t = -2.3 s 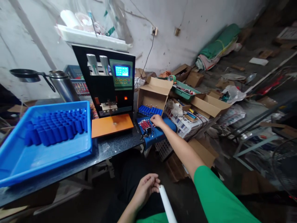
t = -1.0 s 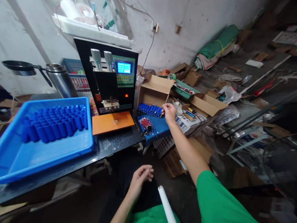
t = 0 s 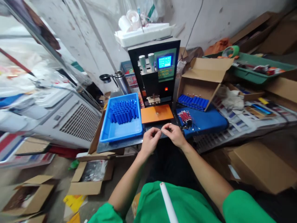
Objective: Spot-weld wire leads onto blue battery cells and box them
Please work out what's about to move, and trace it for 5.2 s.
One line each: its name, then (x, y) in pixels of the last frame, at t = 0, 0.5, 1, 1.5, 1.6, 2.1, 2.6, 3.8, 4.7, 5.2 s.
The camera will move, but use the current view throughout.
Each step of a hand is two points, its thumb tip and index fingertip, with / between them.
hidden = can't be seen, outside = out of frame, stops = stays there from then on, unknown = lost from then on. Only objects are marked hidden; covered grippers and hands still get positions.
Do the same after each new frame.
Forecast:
blue battery cell: hidden hidden (132, 115) (152, 109) (153, 109) (154, 108) (153, 108) (153, 109) (157, 109) (156, 109)
thin wire lead with metal tabs: (161, 129) (168, 136) (167, 137) (173, 125) (173, 123) (160, 106) (155, 106) (156, 105) (161, 110) (159, 113)
left hand: (162, 131)/(160, 135) (133, 118)/(132, 111) (133, 117)/(133, 114) (155, 109)/(153, 107) (156, 110)/(155, 110) (157, 110)/(157, 108) (156, 110)/(157, 108) (156, 110)/(156, 108) (154, 113)/(154, 111) (157, 117)/(158, 119)
right hand: (161, 129)/(162, 131) (170, 134)/(169, 136) (169, 135)/(169, 138) (174, 123)/(173, 126) (175, 120)/(174, 123) (161, 103)/(161, 106) (156, 104)/(156, 107) (156, 104)/(156, 106) (159, 107)/(162, 111) (159, 110)/(160, 113)

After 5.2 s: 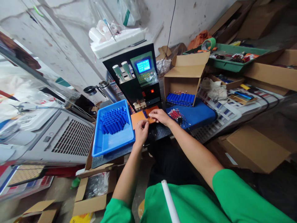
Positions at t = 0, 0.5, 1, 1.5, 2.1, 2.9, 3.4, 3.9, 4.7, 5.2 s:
thin wire lead with metal tabs: (148, 117) (147, 119) (152, 114) (151, 111) (147, 110) (145, 111) (145, 111) (145, 111) hidden hidden
left hand: (148, 121)/(149, 123) (147, 121)/(148, 121) (148, 118)/(146, 113) (147, 113)/(147, 113) stops
right hand: (148, 115)/(150, 117) (148, 119)/(150, 121) (151, 111)/(154, 114) (150, 110)/(153, 114) (147, 107)/(149, 111) (145, 109)/(146, 112) (145, 109)/(146, 112) (143, 110)/(145, 111) (144, 115)/(146, 115) (145, 112)/(146, 113)

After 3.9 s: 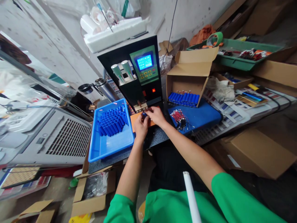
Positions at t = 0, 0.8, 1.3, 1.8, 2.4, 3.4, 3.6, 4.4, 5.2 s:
blue battery cell: (144, 115) (147, 116) (150, 114) (173, 102) hidden hidden hidden hidden hidden
thin wire lead with metal tabs: hidden hidden hidden hidden hidden (179, 108) (180, 107) (190, 107) (158, 120)
left hand: (148, 116)/(147, 113) (149, 117)/(147, 115) (147, 116)/(147, 113) (150, 116)/(148, 114) (149, 116)/(148, 115) (149, 116)/(148, 115) (149, 116)/(148, 115) (150, 115)/(148, 115) (157, 124)/(156, 123)
right hand: (144, 111)/(146, 113) (145, 117)/(147, 117) (146, 114)/(147, 115) (170, 102)/(170, 97) (179, 96)/(179, 96) (181, 107)/(180, 108) (183, 106)/(180, 108) (191, 107)/(191, 111) (154, 114)/(159, 116)

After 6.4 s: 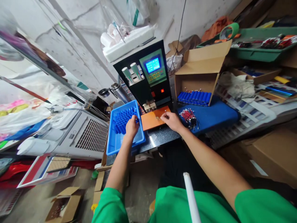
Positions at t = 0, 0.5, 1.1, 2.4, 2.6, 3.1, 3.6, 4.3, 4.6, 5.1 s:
blue battery cell: (136, 120) (151, 113) (154, 112) (153, 114) (153, 114) (154, 114) (155, 114) (155, 113) (155, 114) (156, 118)
thin wire lead with metal tabs: (160, 118) (161, 117) (160, 111) (155, 110) (155, 110) (157, 112) (159, 113) (157, 118) (157, 118) (162, 113)
left hand: (138, 123)/(138, 118) (154, 114)/(151, 113) (157, 114)/(156, 114) (156, 114)/(156, 114) (156, 114)/(156, 113) (156, 114)/(156, 113) (152, 115)/(152, 113) (156, 118)/(156, 120) (155, 119)/(155, 121) (160, 120)/(156, 112)
right hand: (161, 117)/(162, 119) (162, 116)/(162, 118) (161, 109)/(161, 112) (154, 109)/(155, 111) (155, 109)/(155, 111) (157, 113)/(159, 115) (157, 111)/(161, 114) (157, 117)/(158, 118) (157, 117)/(159, 118) (162, 110)/(163, 112)

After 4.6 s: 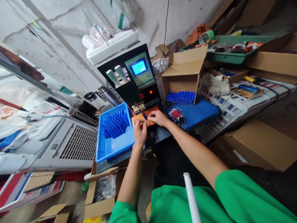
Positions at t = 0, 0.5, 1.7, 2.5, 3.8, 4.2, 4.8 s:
blue battery cell: (144, 116) (146, 120) (143, 116) (144, 116) (143, 117) (154, 107) (169, 93)
thin wire lead with metal tabs: (147, 120) (151, 114) (148, 112) (144, 113) hidden hidden hidden
left hand: (145, 122)/(145, 123) (150, 121)/(146, 114) stops
right hand: (147, 118)/(149, 120) (151, 111)/(153, 114) (148, 111)/(150, 114) (144, 112)/(146, 114) unknown

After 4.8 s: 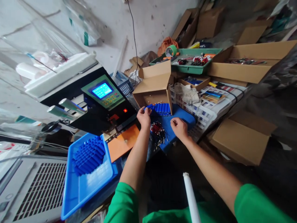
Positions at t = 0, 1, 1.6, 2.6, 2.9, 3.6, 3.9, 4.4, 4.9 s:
blue battery cell: hidden hidden hidden hidden hidden hidden hidden (93, 171) (120, 144)
thin wire lead with metal tabs: hidden hidden (159, 124) (135, 151) (129, 159) (134, 166) (136, 167) (138, 165) (142, 156)
left hand: (147, 106)/(146, 106) (148, 117)/(146, 114) (136, 166)/(137, 160) (134, 158)/(136, 155) (128, 164)/(131, 162) (114, 170)/(116, 166) (100, 169)/(98, 158) (100, 166)/(96, 164) (125, 143)/(126, 144)
right hand: (172, 121)/(171, 122) (173, 121)/(172, 121) (159, 122)/(162, 125) (132, 148)/(138, 147) (125, 160)/(131, 155) (130, 167)/(136, 165) (135, 167)/(140, 166) (137, 164)/(142, 164) (141, 156)/(145, 157)

